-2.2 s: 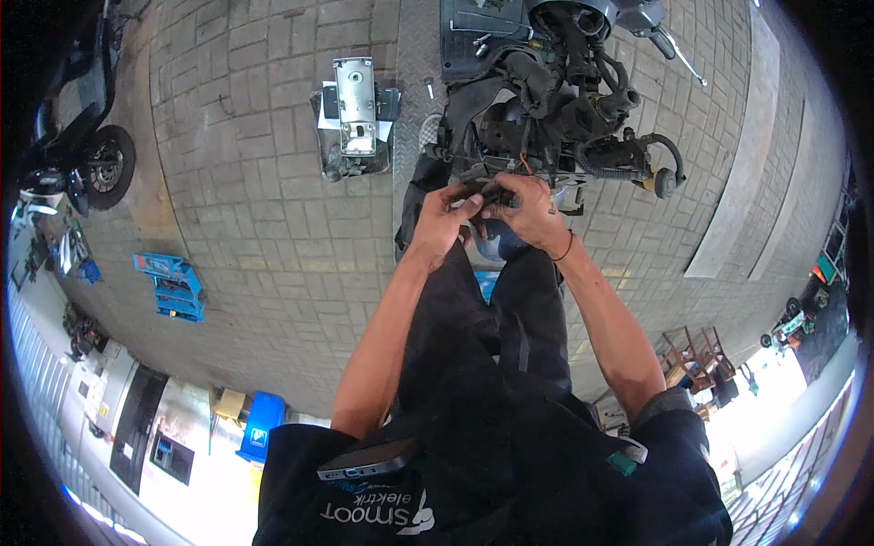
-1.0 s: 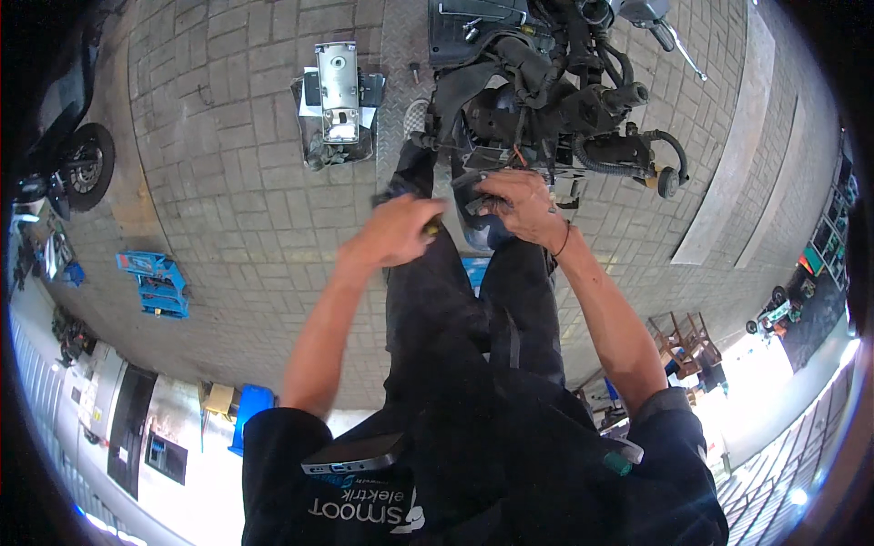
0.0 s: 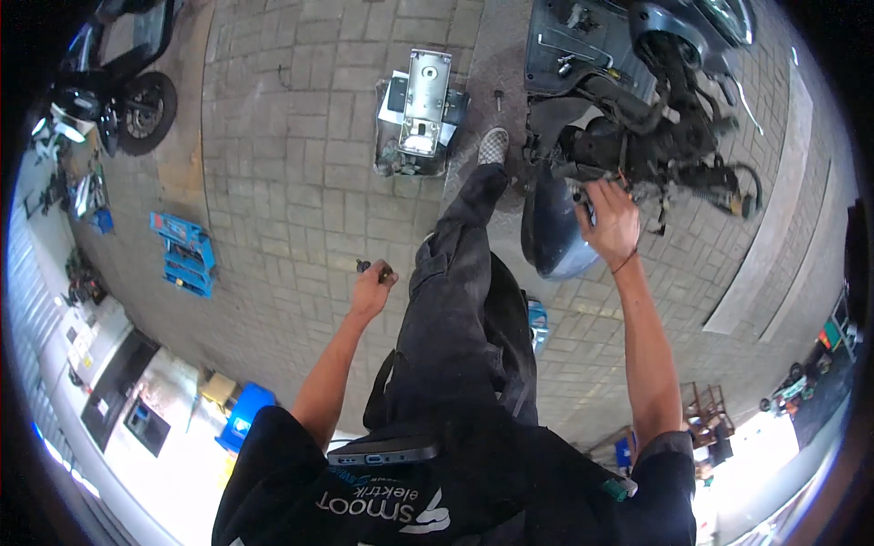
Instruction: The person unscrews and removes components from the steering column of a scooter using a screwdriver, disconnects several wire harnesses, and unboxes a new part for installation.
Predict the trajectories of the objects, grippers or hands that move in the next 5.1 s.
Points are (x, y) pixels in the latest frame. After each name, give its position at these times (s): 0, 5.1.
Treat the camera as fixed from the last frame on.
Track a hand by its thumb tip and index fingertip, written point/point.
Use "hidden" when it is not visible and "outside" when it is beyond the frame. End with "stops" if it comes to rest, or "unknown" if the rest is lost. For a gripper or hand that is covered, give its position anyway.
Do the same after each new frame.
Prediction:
left hand: (394, 275)/(388, 274) (554, 211)/(555, 203)
right hand: (582, 204)/(588, 187) (622, 344)/(637, 344)

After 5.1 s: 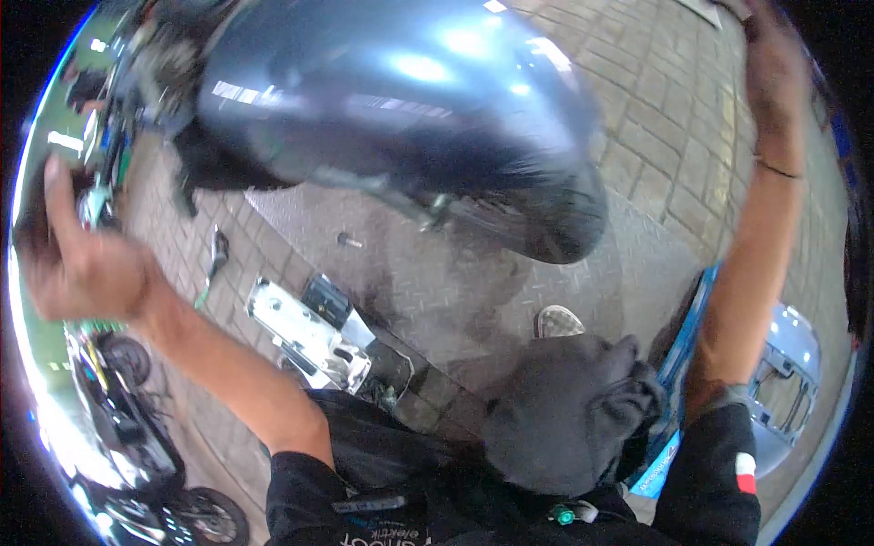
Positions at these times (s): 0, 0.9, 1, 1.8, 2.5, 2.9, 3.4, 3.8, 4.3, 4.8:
small dark metal fastener: hidden (516, 156) (502, 157) (467, 142) (521, 137) (641, 89) outside (88, 168) (153, 84) (157, 90)
gray wire connector with rubber sleeve: hidden hidden hidden hidden hidden (118, 198) (143, 145) (157, 120) (118, 152) (160, 158)
left hand: (61, 166)/(60, 166) (507, 82)/(465, 25) (505, 85)/(465, 22) (481, 81)/(472, 10) (546, 96)/(501, 49) (389, 50)/(370, 17) (190, 197)/(168, 175) (167, 106)/(166, 90) (126, 158)/(139, 133) (159, 155)/(162, 122)

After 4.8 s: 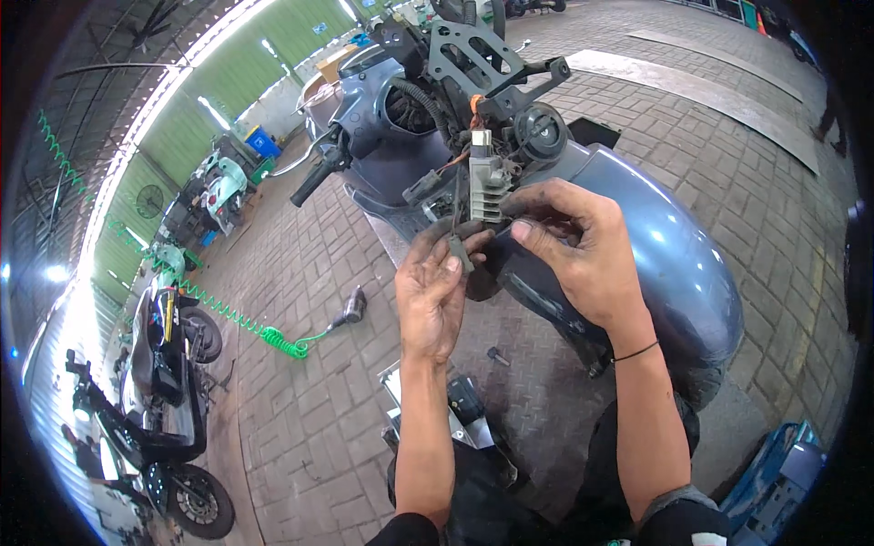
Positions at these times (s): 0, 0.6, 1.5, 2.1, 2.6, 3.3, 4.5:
small dark metal fastener: (508, 213) (512, 210) (496, 197) (485, 201) hidden hidden hidden
gray wire connector with rubber sleeve: (459, 254) (459, 235) (460, 204) (463, 207) (472, 207) (479, 204) (475, 214)
left hand: (465, 254)/(450, 215) (413, 197)/(408, 189) (470, 219)/(455, 190) (479, 225)/(460, 193) (490, 226)/(468, 195) unknown
right hand: (522, 228)/(513, 205) (517, 227)/(515, 202) (494, 203)/(491, 191) (483, 212)/(486, 188) (485, 202)/(489, 186) (491, 197)/(501, 189) (492, 220)/(501, 206)

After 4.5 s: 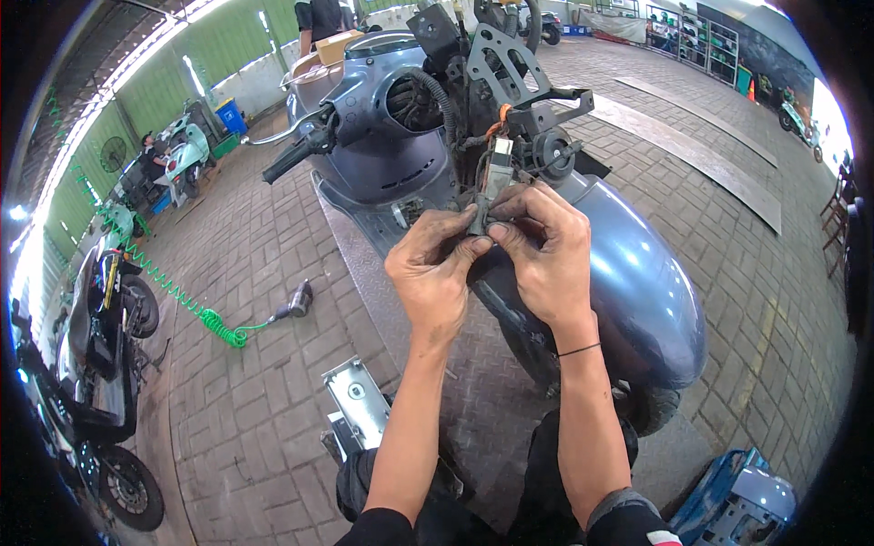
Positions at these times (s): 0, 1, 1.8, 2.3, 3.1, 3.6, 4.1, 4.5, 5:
gray wire connector with rubber sleeve: (479, 218) (464, 234) hidden hidden hidden hidden hidden hidden hidden
left hand: (492, 239)/(474, 210) (451, 233)/(452, 234) (367, 203)/(383, 202) (711, 499)/(740, 415) (420, 544)/(418, 518) (241, 283)/(254, 286) (204, 283)/(226, 314) (203, 307)/(202, 296) (165, 363)/(168, 360)
right hand: (495, 227)/(507, 215) (508, 217)/(506, 211) (496, 236)/(498, 194) (676, 198)/(673, 139) (416, 379)/(396, 353) (388, 368)/(379, 349) (408, 351)/(390, 324) (382, 338)/(367, 323) (302, 245)/(304, 239)

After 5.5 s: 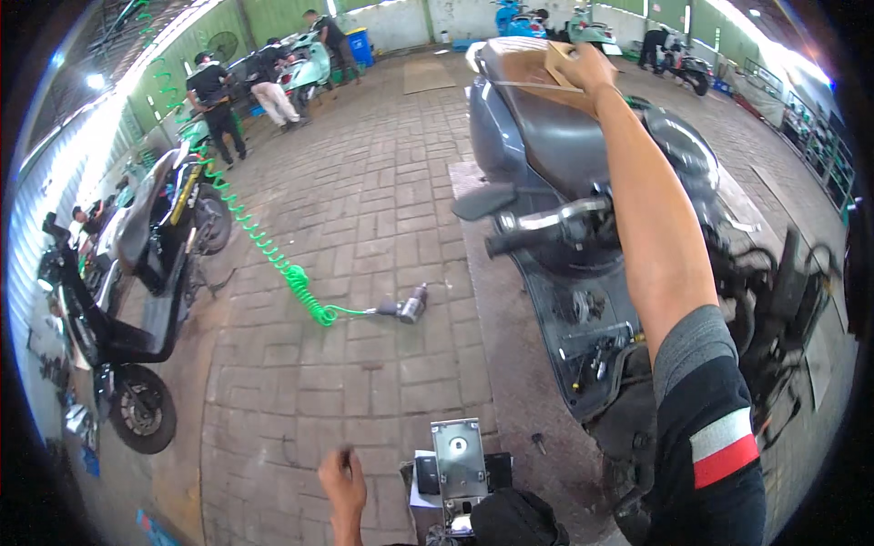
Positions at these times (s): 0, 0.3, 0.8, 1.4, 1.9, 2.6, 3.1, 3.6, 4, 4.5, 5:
small cardboard box: (561, 64) (574, 63) (572, 80) hidden hidden hidden hidden hidden hidden hidden hidden
left hand: (352, 460)/(351, 458) outside outside outside/(458, 76) unknown
right hand: (556, 56)/(569, 45) (571, 75)/(592, 62) (559, 79)/(578, 58) unknown

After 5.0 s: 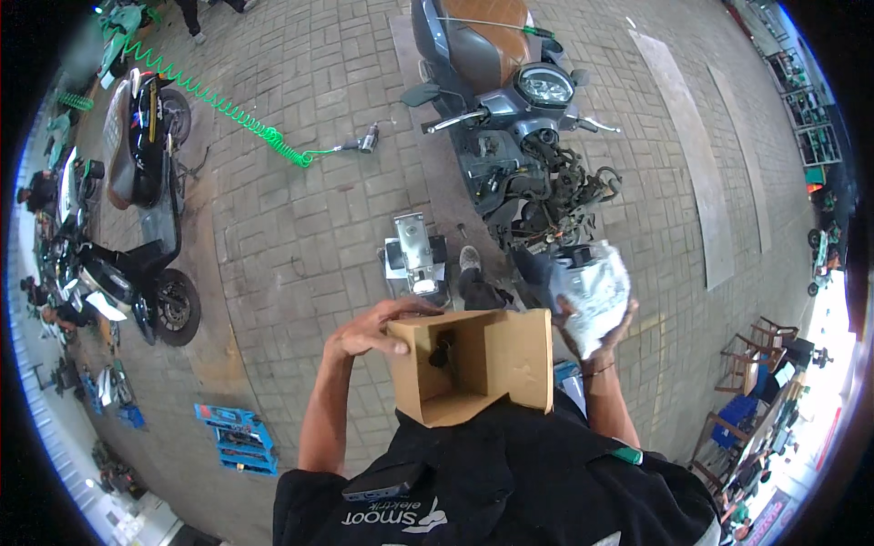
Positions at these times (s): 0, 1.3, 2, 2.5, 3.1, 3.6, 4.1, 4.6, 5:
small cardboard box: (464, 364) (409, 181) (418, 188) stops
bubble-wrapped ignition lock assembly: (587, 293) (513, 291) (450, 251) (415, 271) (350, 302) (375, 342) (370, 322) (335, 307) (309, 293)
left hand: (399, 353)/(436, 310) (397, 197)/(392, 201) (429, 245)/(452, 246) (364, 254)/(407, 234) (307, 258)/(346, 236) (333, 305)/(376, 280) (304, 285)/(353, 262) (280, 280)/(328, 261) (258, 276)/(296, 249)
right hand: (640, 297)/(595, 267) (535, 284)/(519, 282) (453, 262)/(469, 230) (433, 271)/(433, 251) (391, 361)/(384, 332) (394, 352)/(379, 339) (399, 350)/(383, 318) (361, 341)/(350, 296) (357, 329)/(330, 320)

